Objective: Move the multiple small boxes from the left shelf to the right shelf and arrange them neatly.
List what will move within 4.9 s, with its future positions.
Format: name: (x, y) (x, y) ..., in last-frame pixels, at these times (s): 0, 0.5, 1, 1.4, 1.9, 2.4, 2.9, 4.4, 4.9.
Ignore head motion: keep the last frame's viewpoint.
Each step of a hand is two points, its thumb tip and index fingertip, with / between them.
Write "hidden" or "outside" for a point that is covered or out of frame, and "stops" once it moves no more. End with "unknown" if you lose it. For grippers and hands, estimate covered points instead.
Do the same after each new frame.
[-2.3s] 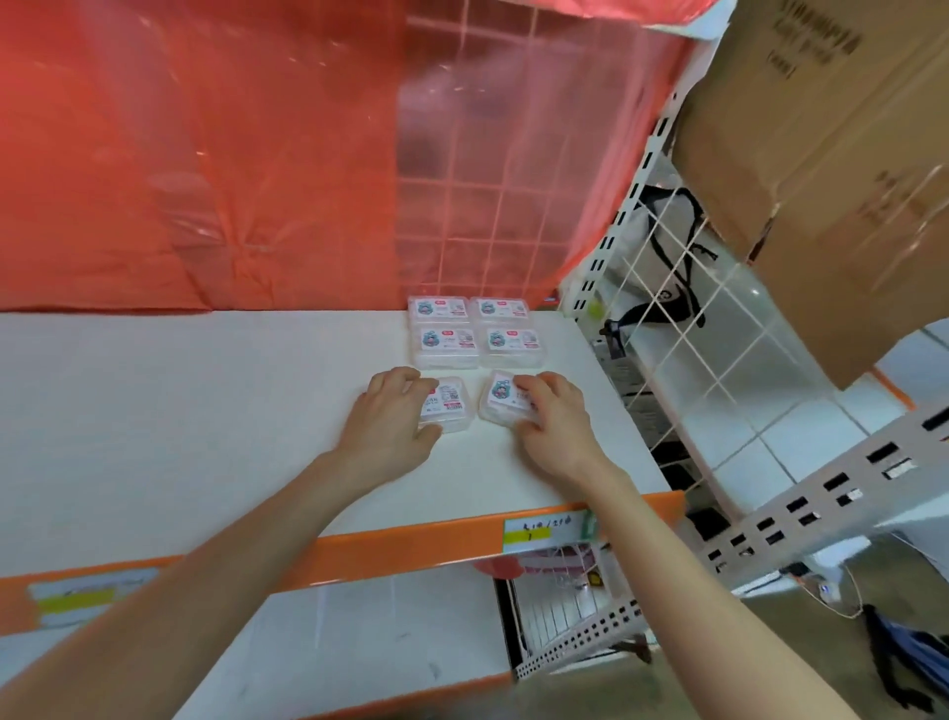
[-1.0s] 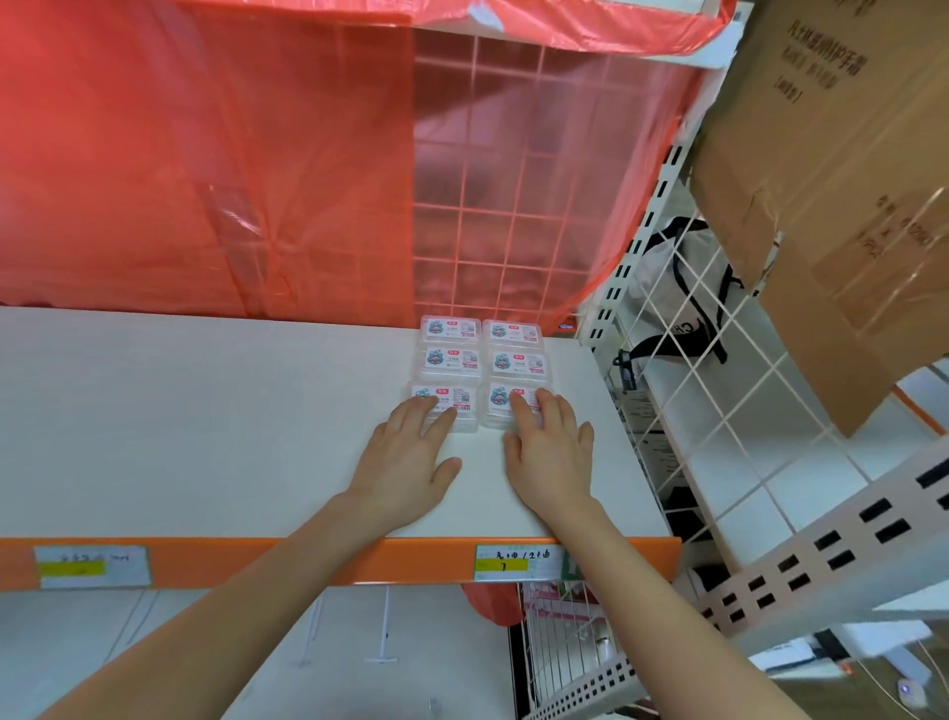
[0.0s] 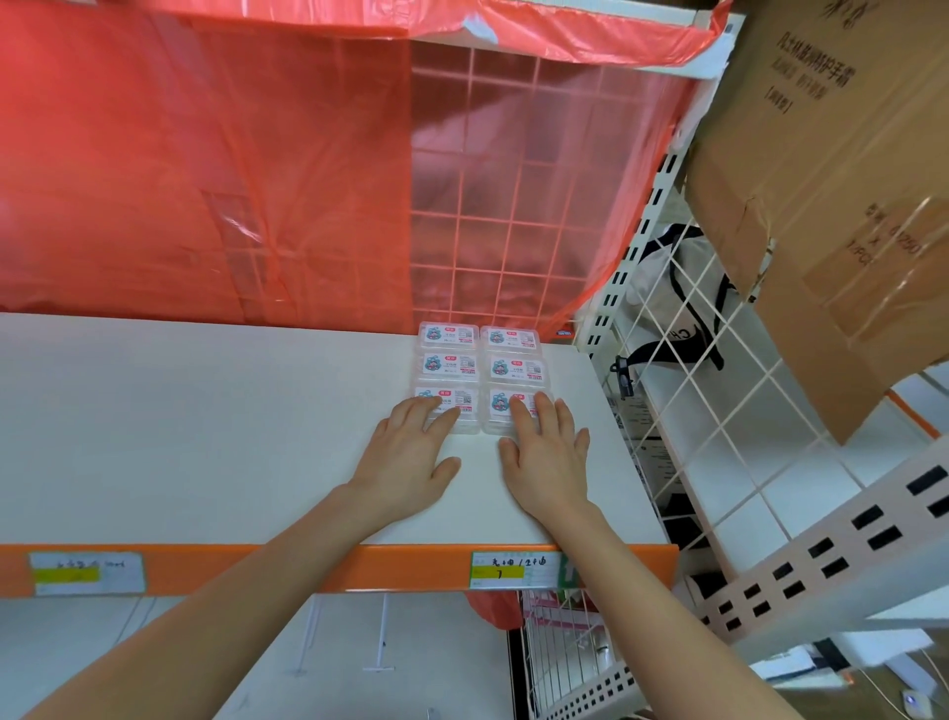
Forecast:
small clear plastic box with label: (448, 407) (449, 406) (451, 405) (441, 408) (404, 406) (401, 403) (401, 404) (395, 404) (370, 401)
small clear plastic box with label: (516, 408) (512, 407) (518, 409) (508, 412) (470, 407) (463, 404) (466, 404) (459, 402) (439, 403)
small clear plastic box with label: (448, 336) (448, 336) (448, 335) (435, 337) (405, 335) stops
small clear plastic box with label: (510, 340) (510, 340) (510, 339) (498, 341) (469, 337) stops
small clear plastic box with label: (448, 368) (448, 368) (449, 369) (439, 373) (408, 369) stops
small clear plastic box with label: (516, 371) (516, 371) (512, 372) (503, 375) (470, 370) stops
left hand: (458, 448)/(455, 393) (444, 413)/(438, 369) (477, 371)/(473, 337) (464, 375)/(462, 344) (428, 373)/(430, 342) (410, 404)/(407, 362) (418, 418)/(412, 367) (407, 422)/(400, 368) (138, 455)/(119, 405)
right hand: (507, 434)/(516, 392) (520, 385)/(532, 361) (527, 365)/(523, 346) (515, 370)/(507, 353) (481, 365)/(487, 340) (468, 389)/(474, 359) (447, 409)/(476, 371) (467, 427)/(477, 382) (188, 437)/(204, 388)

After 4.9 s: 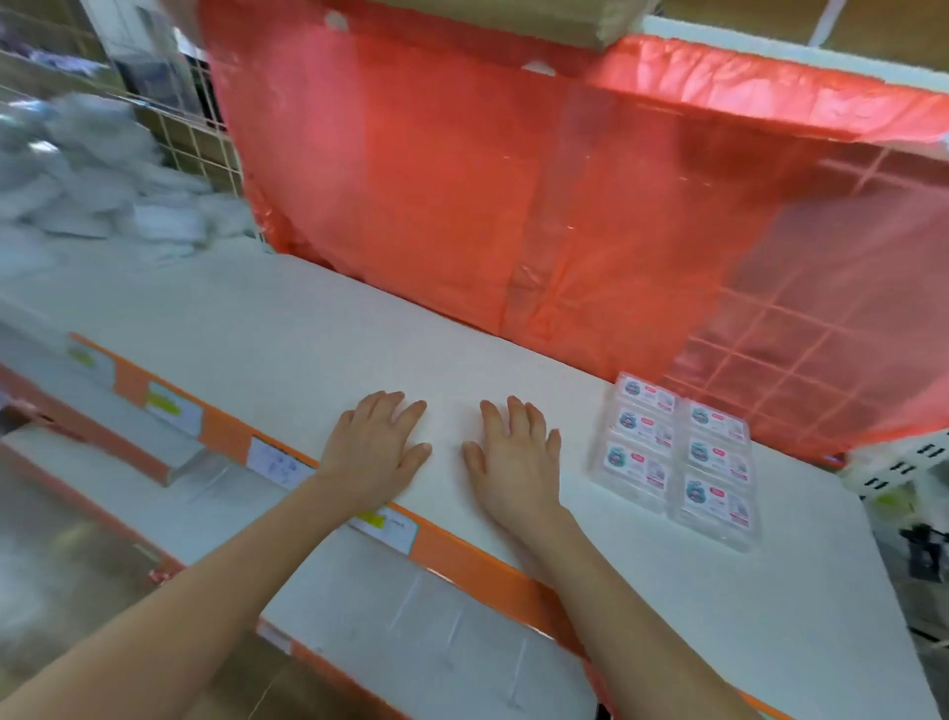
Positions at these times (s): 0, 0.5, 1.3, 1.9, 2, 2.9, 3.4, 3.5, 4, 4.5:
small clear plastic box with label: hidden hidden hidden outside outside (65, 254) (43, 249) (43, 249) (43, 249) hidden
small clear plastic box with label: hidden hidden hidden hidden hidden hidden (178, 213) (166, 206) (96, 200) (102, 214)
left hand: (429, 436)/(423, 387) (69, 390)/(65, 354) (22, 269)/(13, 238) (32, 195)/(42, 220) (31, 184)/(47, 217) (76, 278)/(114, 244) (79, 222)/(110, 200) (82, 220)/(111, 195) (79, 224)/(110, 174) (70, 224)/(106, 186)
right hand: (470, 438)/(487, 397) (130, 362)/(161, 330) (62, 260)/(87, 250) (55, 206)/(46, 205) (52, 210)/(50, 204) (124, 250)/(142, 246) (154, 219)/(203, 200) (143, 205)/(192, 193) (91, 187)/(91, 188) (96, 228)/(121, 221)

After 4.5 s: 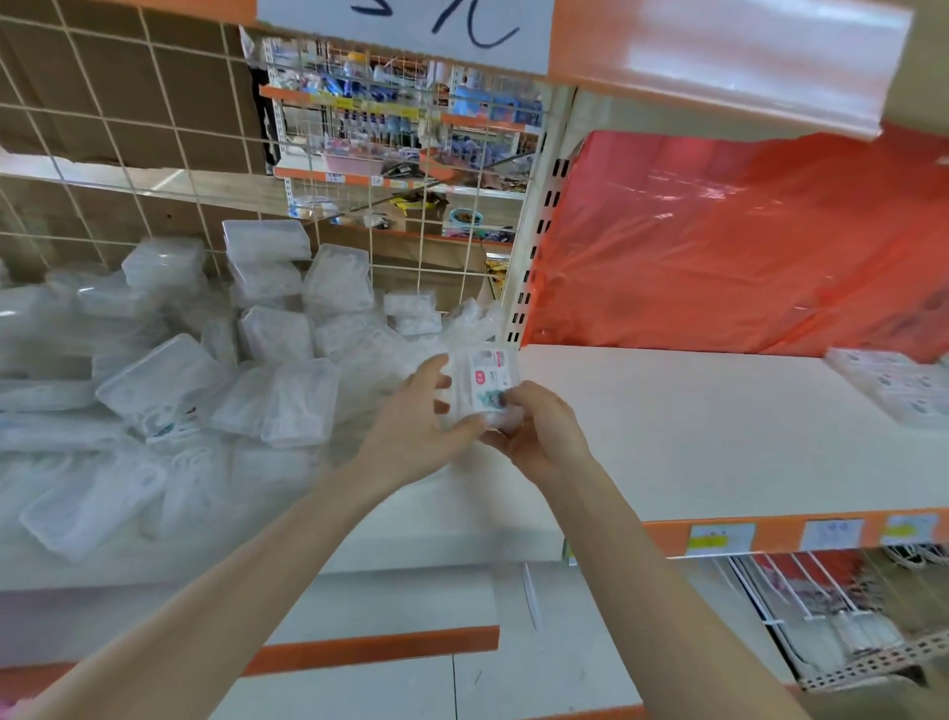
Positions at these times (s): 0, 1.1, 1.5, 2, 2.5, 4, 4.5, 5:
small clear plastic box with label: hidden (414, 455) (443, 459) (686, 458) (910, 502) (930, 399) outside outside
small clear plastic box with label: (486, 383) (530, 455) (538, 463) (774, 483) outside outside outside outside
left hand: (485, 411)/(448, 347) (425, 475)/(406, 412) (440, 481)/(425, 419) (690, 483)/(657, 425) (902, 528)/(875, 463) (931, 411)/(913, 371) outside outside
right hand: (495, 403)/(490, 382) (529, 479)/(544, 426) (547, 490)/(552, 433) (779, 518)/(776, 469) outside outside outside outside

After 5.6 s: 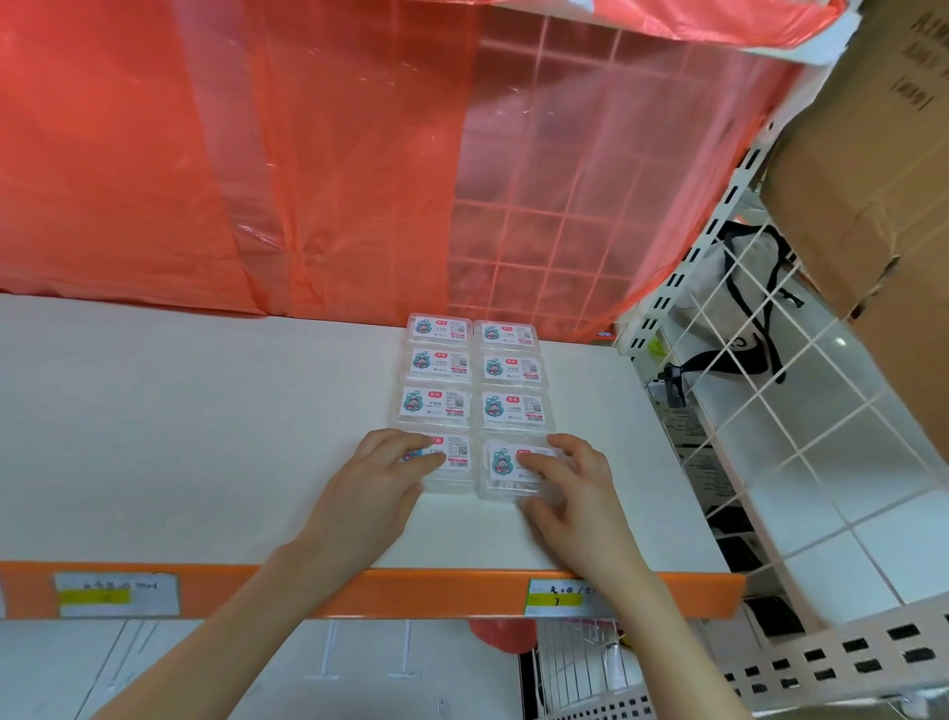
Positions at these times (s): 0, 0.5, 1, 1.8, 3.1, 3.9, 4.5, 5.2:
left hand: (401, 496)/(432, 462) (405, 503)/(429, 465) (401, 454)/(397, 429) outside outside outside outside outside
right hand: (530, 499)/(517, 455) (526, 491)/(517, 444) (455, 449)/(464, 413) outside outside outside outside outside

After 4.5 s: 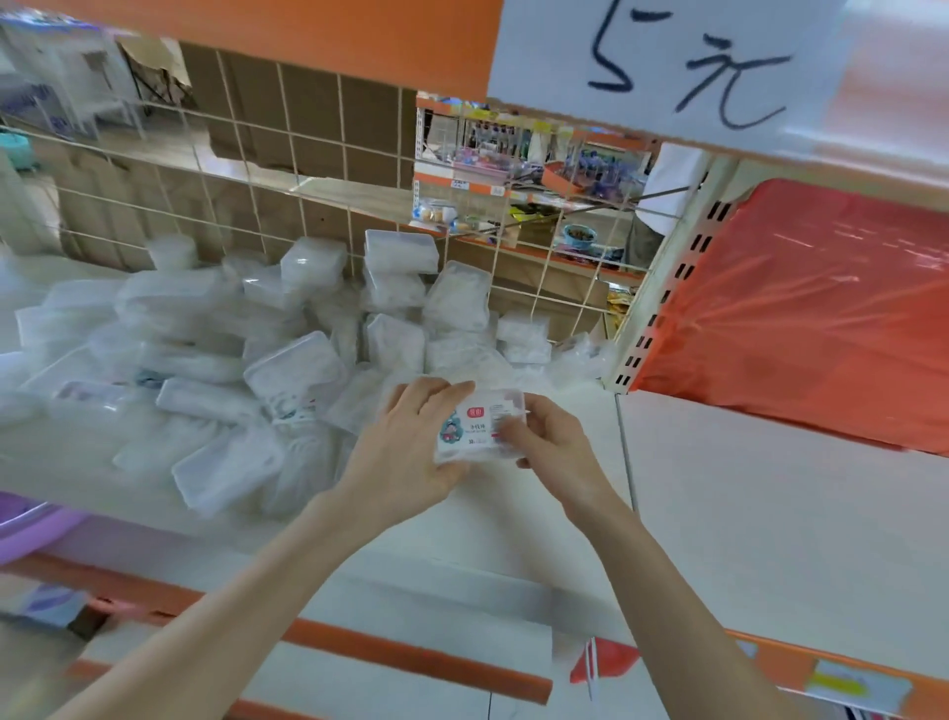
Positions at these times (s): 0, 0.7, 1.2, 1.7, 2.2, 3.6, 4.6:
small clear plastic box with label: (480, 425) (343, 445) (488, 507) hidden hidden (495, 508) outside
small clear plastic box with label: hidden (435, 421) (577, 464) (501, 462) (491, 487) (588, 509) outside
left hand: (461, 457)/(462, 379) (338, 485)/(320, 397) (488, 526)/(478, 446) (519, 500)/(487, 416) (498, 541)/(485, 436) (501, 537)/(496, 462) outside
right hand: (497, 414)/(494, 401) (447, 438)/(466, 416) (587, 488)/(599, 460) (538, 493)/(525, 461) (502, 531)/(504, 450) (577, 539)/(598, 483) outside

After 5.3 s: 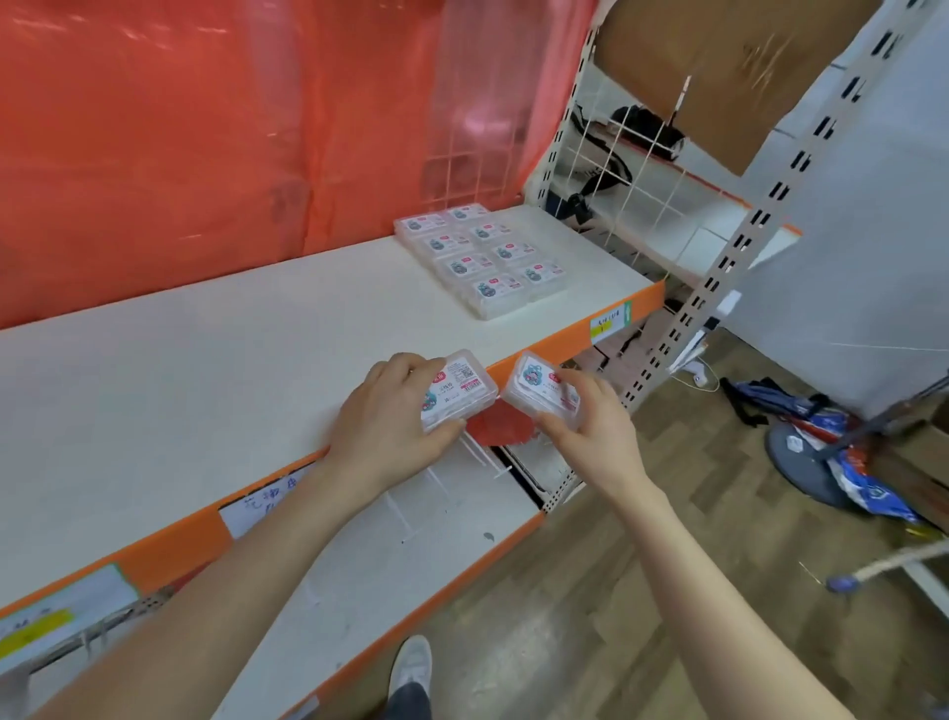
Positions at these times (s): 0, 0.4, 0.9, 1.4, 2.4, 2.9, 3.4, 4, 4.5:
small clear plastic box with label: (454, 390) (497, 334) (546, 311) (551, 316) (556, 312) (563, 310) (563, 310) (549, 316) (537, 321)
small clear plastic box with label: (543, 389) (565, 315) (580, 284) (574, 291) (560, 306) (565, 304) stops
left hand: (457, 417)/(443, 356) (490, 361)/(486, 308) (540, 340)/(516, 310) (534, 371)/(515, 340) (553, 349)/(525, 320) (569, 350)/(530, 327) (570, 348)/(528, 321) (491, 361)/(419, 354) (262, 514)/(176, 503)
right hand: (537, 413)/(554, 370) (561, 335)/(574, 293) (587, 302)/(586, 260) (589, 308)/(579, 270) (577, 320)/(560, 297) (588, 312)/(568, 300) (602, 309)/(564, 299) (505, 331)/(471, 315) (299, 462)/(266, 427)

